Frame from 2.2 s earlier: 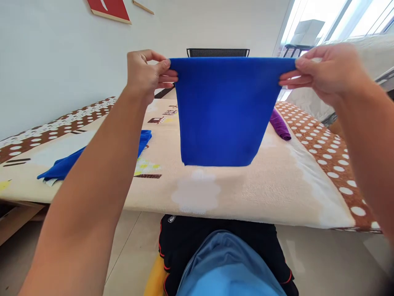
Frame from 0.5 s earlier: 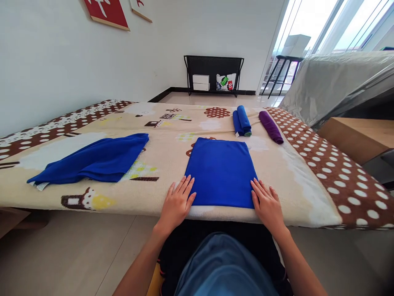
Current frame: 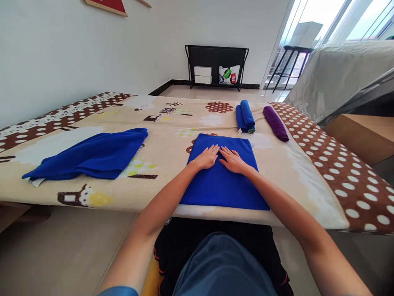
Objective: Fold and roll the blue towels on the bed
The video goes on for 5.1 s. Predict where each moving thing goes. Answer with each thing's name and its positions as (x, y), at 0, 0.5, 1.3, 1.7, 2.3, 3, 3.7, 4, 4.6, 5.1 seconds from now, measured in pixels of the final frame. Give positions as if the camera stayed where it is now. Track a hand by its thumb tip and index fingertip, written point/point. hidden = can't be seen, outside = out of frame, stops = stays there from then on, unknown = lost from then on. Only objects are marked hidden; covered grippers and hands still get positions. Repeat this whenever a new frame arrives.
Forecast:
left hand: (218, 157)/(220, 148) (202, 139)/(202, 135) (214, 142)/(213, 134) (206, 139)/(201, 134) (212, 143)/(209, 137) (207, 149)/(206, 142) (212, 180)/(216, 168) (198, 190)/(206, 182) (203, 202)/(208, 187) (176, 205)/(188, 197)
right hand: (219, 159)/(218, 150) (242, 145)/(243, 139) (231, 144)/(231, 138) (238, 141)/(238, 139) (233, 145)/(235, 139) (234, 151)/(234, 144) (233, 187)/(228, 174) (249, 191)/(241, 182) (242, 205)/(237, 190) (267, 213)/(261, 202)

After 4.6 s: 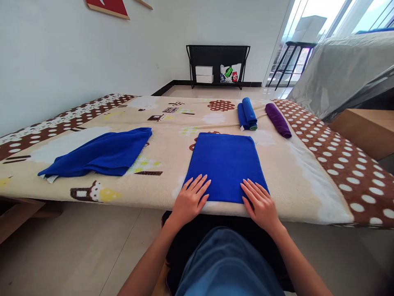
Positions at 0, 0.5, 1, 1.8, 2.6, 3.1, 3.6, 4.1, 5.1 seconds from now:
left hand: (206, 197)/(211, 182) (181, 200)/(192, 191) (180, 200)/(189, 196) (182, 196)/(184, 192) (183, 191)/(188, 190) (190, 192)/(189, 192) (226, 214)/(233, 197) (228, 214)/(234, 197) (186, 194)/(194, 188)
right hand: (245, 199)/(239, 185) (269, 207)/(263, 196) (274, 205)/(268, 198) (272, 203)/(270, 199) (271, 198)/(268, 194) (274, 204)/(269, 195) (275, 204)/(268, 195) (221, 216)/(219, 192) (266, 199)/(260, 190)

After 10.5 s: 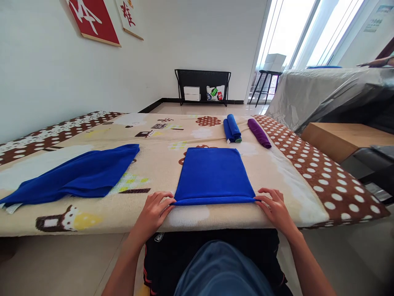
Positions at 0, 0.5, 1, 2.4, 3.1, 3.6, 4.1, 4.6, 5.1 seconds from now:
left hand: (173, 205)/(176, 203) (176, 200)/(176, 203) (210, 203)/(216, 196) (193, 197)/(198, 184) (178, 202)/(186, 193) (174, 198)/(181, 194) (208, 205)/(218, 197) (206, 200)/(211, 191) (194, 196)/(196, 188)
right hand: (258, 201)/(254, 199) (255, 196)/(254, 197) (230, 201)/(221, 196) (240, 196)/(234, 185) (252, 199)/(247, 191) (256, 194)/(253, 193) (228, 203)/(217, 197) (232, 200)/(223, 191) (243, 192)/(239, 185)

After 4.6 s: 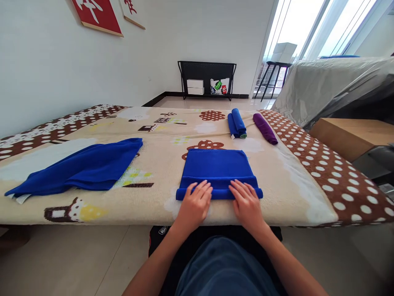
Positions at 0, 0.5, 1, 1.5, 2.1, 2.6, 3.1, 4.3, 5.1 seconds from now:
left hand: (209, 196)/(214, 188) (197, 192)/(199, 184) (192, 188)/(194, 179) (188, 203)/(201, 191) (177, 196)/(188, 189) (179, 198)/(191, 188) (194, 192)/(196, 182) (204, 181)/(204, 174) (200, 179)/(203, 173)
right hand: (236, 197)/(227, 187) (247, 189)/(243, 182) (253, 187)/(248, 178) (252, 198)/(243, 189) (255, 195)/(248, 188) (255, 194)/(246, 188) (246, 191)/(245, 181) (233, 180)/(231, 174) (238, 177)/(235, 170)

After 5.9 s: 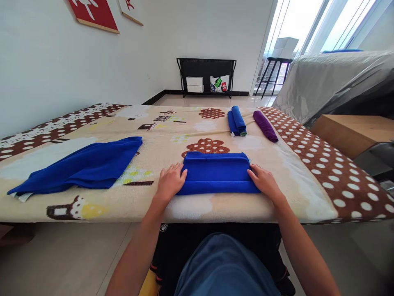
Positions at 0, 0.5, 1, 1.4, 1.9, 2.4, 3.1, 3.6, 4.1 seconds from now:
left hand: (185, 170)/(184, 165) (185, 195)/(195, 185) (187, 185)/(191, 185) (213, 177)/(211, 171) (216, 174)/(217, 167) (194, 167)/(193, 163) (187, 185)/(194, 181) (213, 182)/(217, 172) (206, 174)/(203, 169)
right hand: (249, 170)/(249, 165) (251, 192)/(244, 183) (250, 184)/(243, 181) (230, 173)/(230, 169) (222, 172)/(219, 165) (244, 167)/(243, 161) (252, 183)/(247, 179) (222, 185)/(216, 173) (235, 172)/(235, 167)

